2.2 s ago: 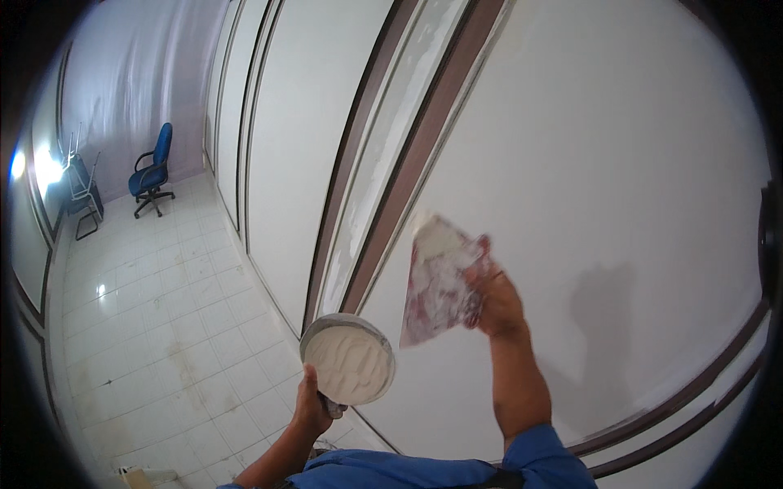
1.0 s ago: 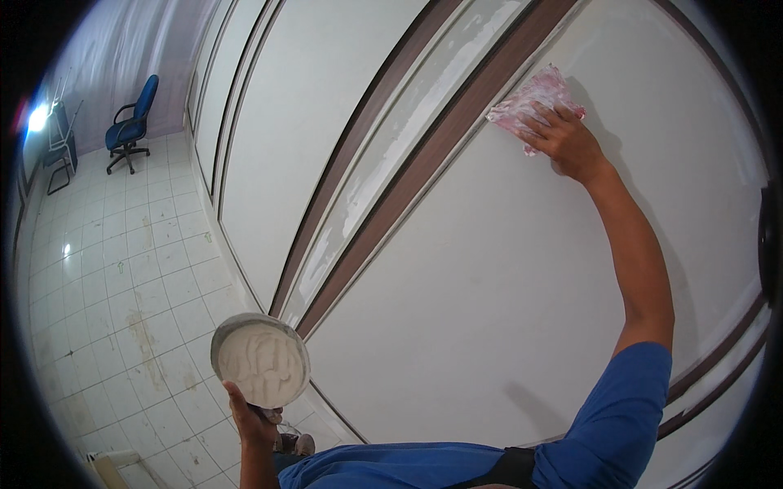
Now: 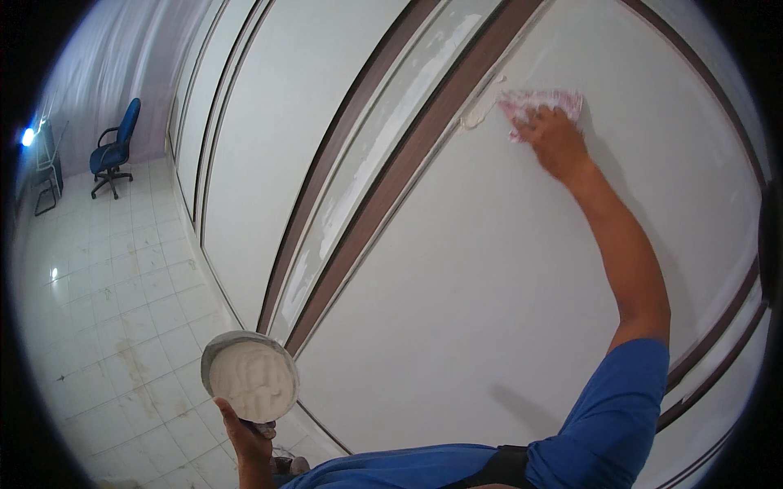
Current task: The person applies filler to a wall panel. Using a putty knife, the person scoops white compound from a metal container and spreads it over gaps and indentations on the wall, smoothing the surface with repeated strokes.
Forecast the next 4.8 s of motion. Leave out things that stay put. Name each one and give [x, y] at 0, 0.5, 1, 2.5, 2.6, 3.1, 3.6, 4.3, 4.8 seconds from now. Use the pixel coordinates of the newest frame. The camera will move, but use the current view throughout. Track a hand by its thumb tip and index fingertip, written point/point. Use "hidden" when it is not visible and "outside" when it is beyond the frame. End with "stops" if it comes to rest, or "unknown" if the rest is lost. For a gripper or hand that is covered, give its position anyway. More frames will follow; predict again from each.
red plastic putty knife: [541, 110] [548, 86] [504, 121] [544, 64] [543, 62] [544, 62] [568, 95] [542, 82] [511, 122]
right hand: [539, 136]/[516, 118] [524, 83]/[524, 76] [476, 129]/[482, 128] [556, 89]/[533, 77] [556, 89]/[533, 77] [558, 91]/[536, 75] [548, 104]/[546, 100] [514, 86]/[517, 84] [477, 130]/[483, 131]

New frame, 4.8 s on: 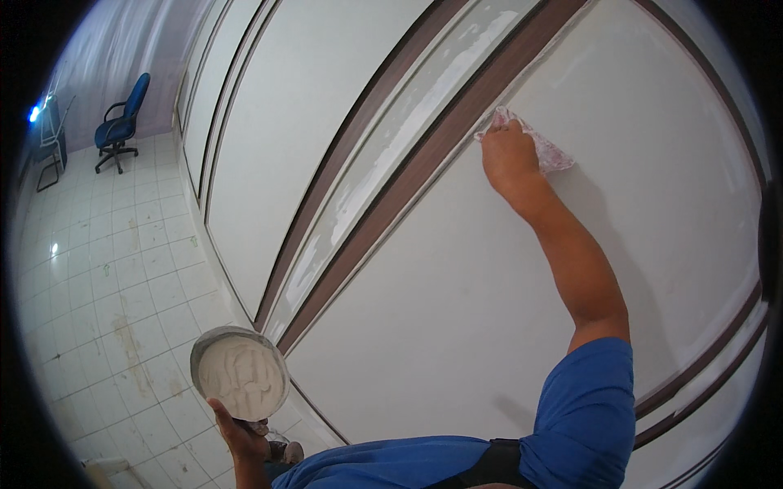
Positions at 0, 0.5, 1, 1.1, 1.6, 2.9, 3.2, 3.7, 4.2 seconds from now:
red plastic putty knife: [526, 139] [476, 195] [453, 232] [460, 217] [466, 178] [547, 137] [533, 137] [456, 219] [391, 242]
right hand: [490, 144]/[496, 145] [438, 204]/[444, 199] [429, 252]/[422, 234] [440, 242]/[428, 221] [461, 217]/[446, 205] [509, 128]/[518, 112] [493, 135]/[504, 121] [419, 226]/[426, 212] [398, 261]/[403, 251]

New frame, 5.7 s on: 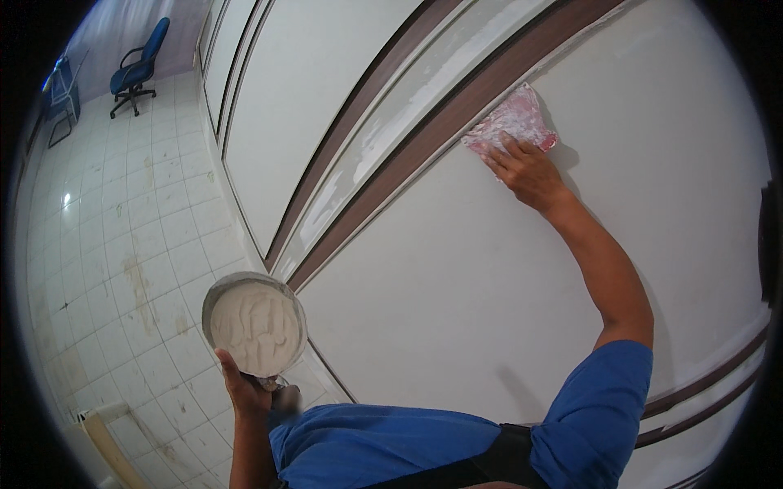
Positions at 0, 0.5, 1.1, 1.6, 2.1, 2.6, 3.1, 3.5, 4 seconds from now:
round metal container of filler: [254, 324] [257, 319] [250, 320] [241, 319] [237, 322] [245, 319] [247, 326] [248, 325] [239, 326]
red plastic putty knife: [511, 127] [536, 190] [579, 106] [511, 150] [463, 209] [489, 156] [483, 147] [484, 146] [500, 164]
right hand: [504, 166]/[489, 154] [508, 207]/[503, 184] [550, 96]/[557, 87] [475, 147]/[486, 141] [420, 203]/[425, 201] [468, 192]/[461, 175] [468, 183]/[461, 169] [473, 182]/[463, 170] [478, 201]/[481, 199]

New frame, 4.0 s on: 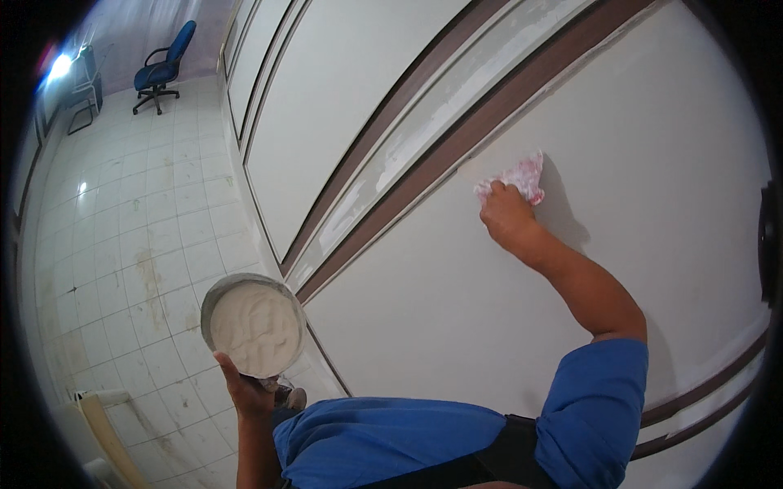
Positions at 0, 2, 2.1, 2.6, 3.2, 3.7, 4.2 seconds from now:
round metal container of filler: [253, 325] [245, 314] [255, 304] [421, 352] [455, 413] [468, 416] [462, 416]
red plastic putty knife: [516, 181] [440, 254] [429, 262] [517, 350] [524, 453] [520, 466] [521, 472]
left hand: [213, 354]/[238, 328] [199, 332]/[228, 315] [203, 316]/[232, 301] [411, 350]/[414, 318] [450, 401]/[460, 389] [452, 406]/[474, 388] [477, 377]/[465, 397]
right hand: [494, 217]/[497, 215] [405, 251]/[410, 245] [404, 270]/[409, 253] [492, 383]/[520, 362] [496, 468]/[527, 463] [498, 479]/[520, 476] [507, 479]/[524, 474]

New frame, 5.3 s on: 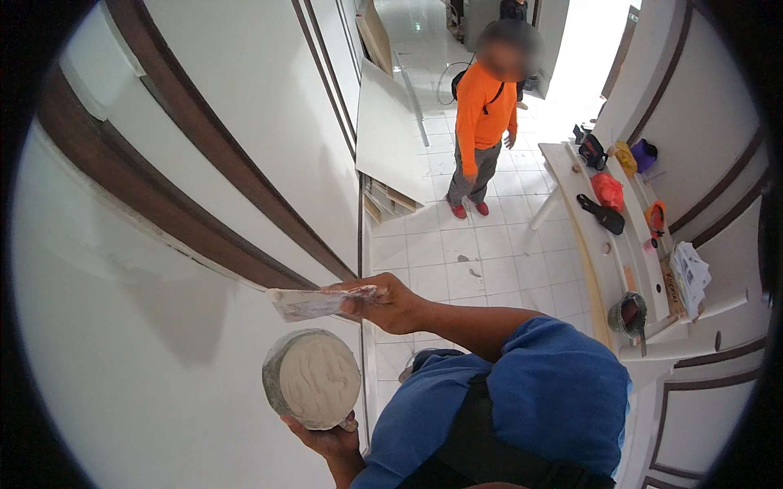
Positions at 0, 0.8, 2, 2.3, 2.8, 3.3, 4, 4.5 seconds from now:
round metal container of filler: [312, 379] [315, 372] [302, 354] [307, 347] [309, 348] [303, 353] [300, 363] [292, 371]
red plastic putty knife: [321, 302] [338, 273] [339, 290] [348, 267] [349, 265] [349, 266] [341, 266] [338, 269]
left hand: [279, 416]/[298, 384] [284, 406]/[300, 375] [272, 390]/[292, 357] [274, 381]/[296, 350] [278, 382]/[299, 350] [275, 392]/[292, 360] [275, 402]/[293, 369] [272, 413]/[288, 377]
right hand: [340, 307]/[321, 295] [361, 263]/[347, 256] [363, 298]/[348, 293] [374, 276]/[356, 271] [380, 275]/[360, 255] [376, 276]/[355, 252] [368, 276]/[343, 245] [369, 282]/[344, 249]

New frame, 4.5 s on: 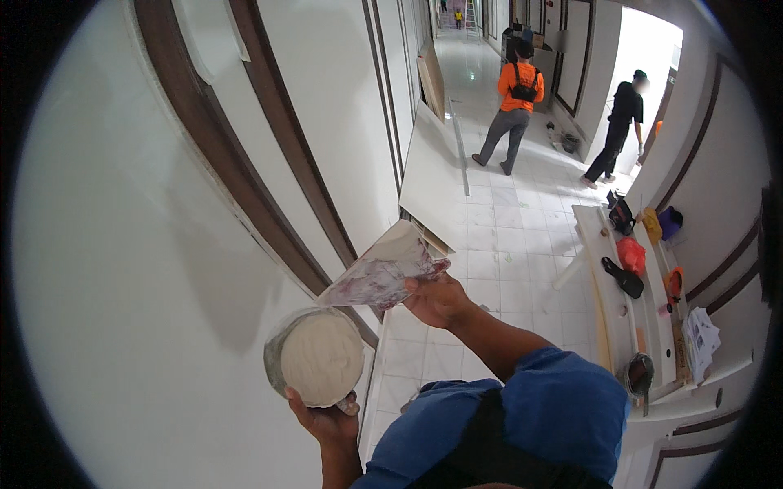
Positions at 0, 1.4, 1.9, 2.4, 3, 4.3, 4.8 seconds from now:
round metal container of filler: [314, 357] [307, 346] [301, 349] [312, 348] [318, 350] [328, 355] [317, 375]
red plastic putty knife: [383, 270] [382, 322] [365, 333] [368, 303] [382, 263] [363, 262] [364, 255]
left hand: [284, 389]/[307, 363] [281, 375]/[305, 349] [282, 377]/[299, 346] [290, 383]/[309, 352] [286, 391]/[307, 353] [277, 393]/[312, 354] [285, 418]/[305, 379]
right hand: [408, 287]/[392, 254] [404, 332]/[388, 322] [397, 353]/[377, 341] [393, 316]/[373, 307] [407, 273]/[385, 263] [391, 274]/[370, 268] [381, 249]/[378, 232]

